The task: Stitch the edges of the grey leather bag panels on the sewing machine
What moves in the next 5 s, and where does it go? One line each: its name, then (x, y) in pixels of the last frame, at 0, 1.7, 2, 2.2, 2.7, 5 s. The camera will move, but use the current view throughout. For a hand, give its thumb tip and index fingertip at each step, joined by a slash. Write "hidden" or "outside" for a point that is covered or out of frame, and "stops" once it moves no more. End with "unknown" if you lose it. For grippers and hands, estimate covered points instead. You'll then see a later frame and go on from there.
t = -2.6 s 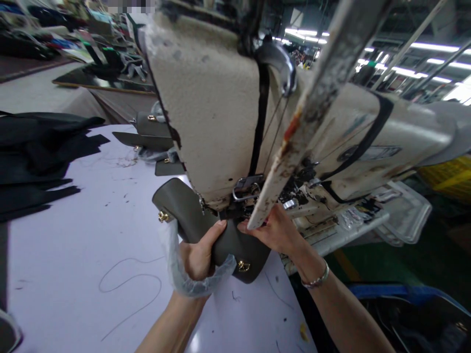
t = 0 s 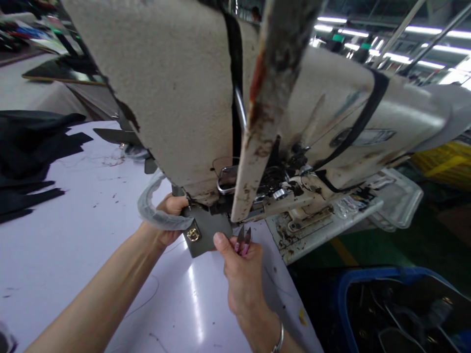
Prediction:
grey leather bag panel with wrapped handle: (199, 218) (152, 205) (142, 247) (143, 254) (129, 271) (153, 245)
pink thread snips: (243, 243) hidden (245, 239) (248, 236) (248, 232) (241, 231)
left hand: (192, 197)/(187, 177) (180, 204)/(177, 199) (185, 236)/(178, 232) (189, 241)/(182, 239) (183, 282)/(169, 247) unknown

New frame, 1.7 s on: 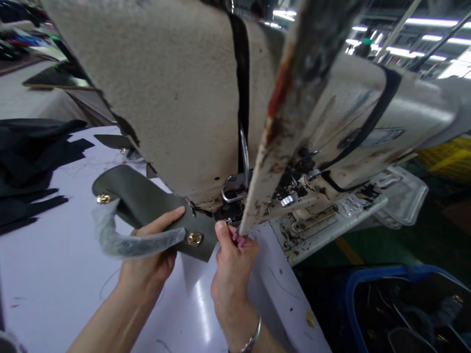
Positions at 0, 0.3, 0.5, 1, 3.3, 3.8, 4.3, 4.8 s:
grey leather bag panel with wrapped handle: (155, 211) (146, 255) (146, 262) (136, 277) (153, 253) (136, 266) (166, 297) (222, 291)
pink thread snips: hidden (250, 242) (252, 240) (252, 235) (245, 235) (234, 235) (236, 236) (247, 233)
left hand: (183, 209)/(179, 204) (188, 241)/(182, 237) (193, 246)/(185, 245) (189, 289)/(173, 254) unknown

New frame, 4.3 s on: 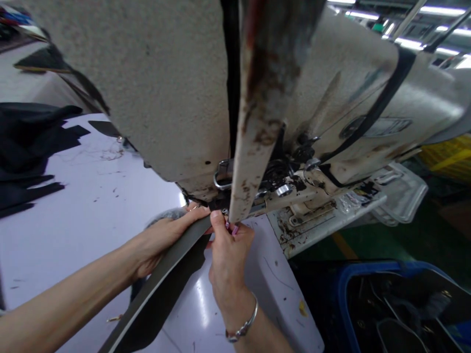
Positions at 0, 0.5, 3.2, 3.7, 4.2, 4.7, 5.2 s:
grey leather bag panel with wrapped handle: (162, 284) (218, 282) hidden (173, 215) (131, 225) stops
grey leather bag panel with wrapped handle: hidden hidden outside outside outside (156, 260) (184, 246)
pink thread snips: (233, 227) (243, 225) hidden hidden hidden (193, 276) (226, 246)
left hand: (212, 206)/(211, 225) (216, 215)/(205, 207) unknown
right hand: (218, 211)/(210, 227) (219, 216)/(227, 232) unknown

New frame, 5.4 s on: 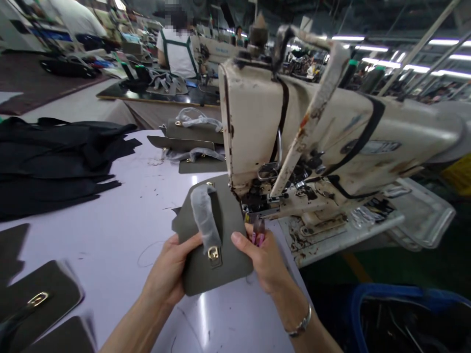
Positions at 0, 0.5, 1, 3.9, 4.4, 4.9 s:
grey leather bag panel with wrapped handle: (177, 211) (177, 211) (177, 211) (177, 211) (177, 211) (212, 205)
grey leather bag panel with wrapped handle: (213, 235) (207, 199) (208, 192) (170, 243) (204, 240) (197, 240)
pink thread snips: (258, 234) (263, 231) (263, 224) (262, 231) (265, 225) (223, 239)
left hand: (214, 233)/(209, 227) (216, 205)/(209, 198) (219, 191)/(213, 183) unknown
right hand: (233, 236)/(238, 243) (243, 226)/(235, 241) (242, 211)/(233, 226) (246, 224)/(251, 241) (246, 218)/(247, 236) (230, 215)/(206, 235)

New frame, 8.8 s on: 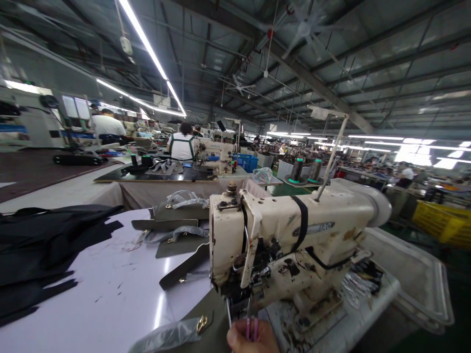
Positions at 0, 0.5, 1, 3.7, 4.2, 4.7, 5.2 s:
grey leather bag panel with wrapped handle: hidden (178, 346) outside hidden outside outside outside
pink thread snips: hidden (251, 325) (256, 322) hidden (256, 331) (260, 344) outside

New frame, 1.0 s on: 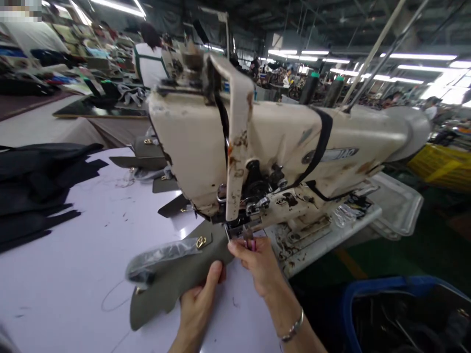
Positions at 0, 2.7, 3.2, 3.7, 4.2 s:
pink thread snips: (251, 242) hidden (252, 248) (255, 255) (246, 262)

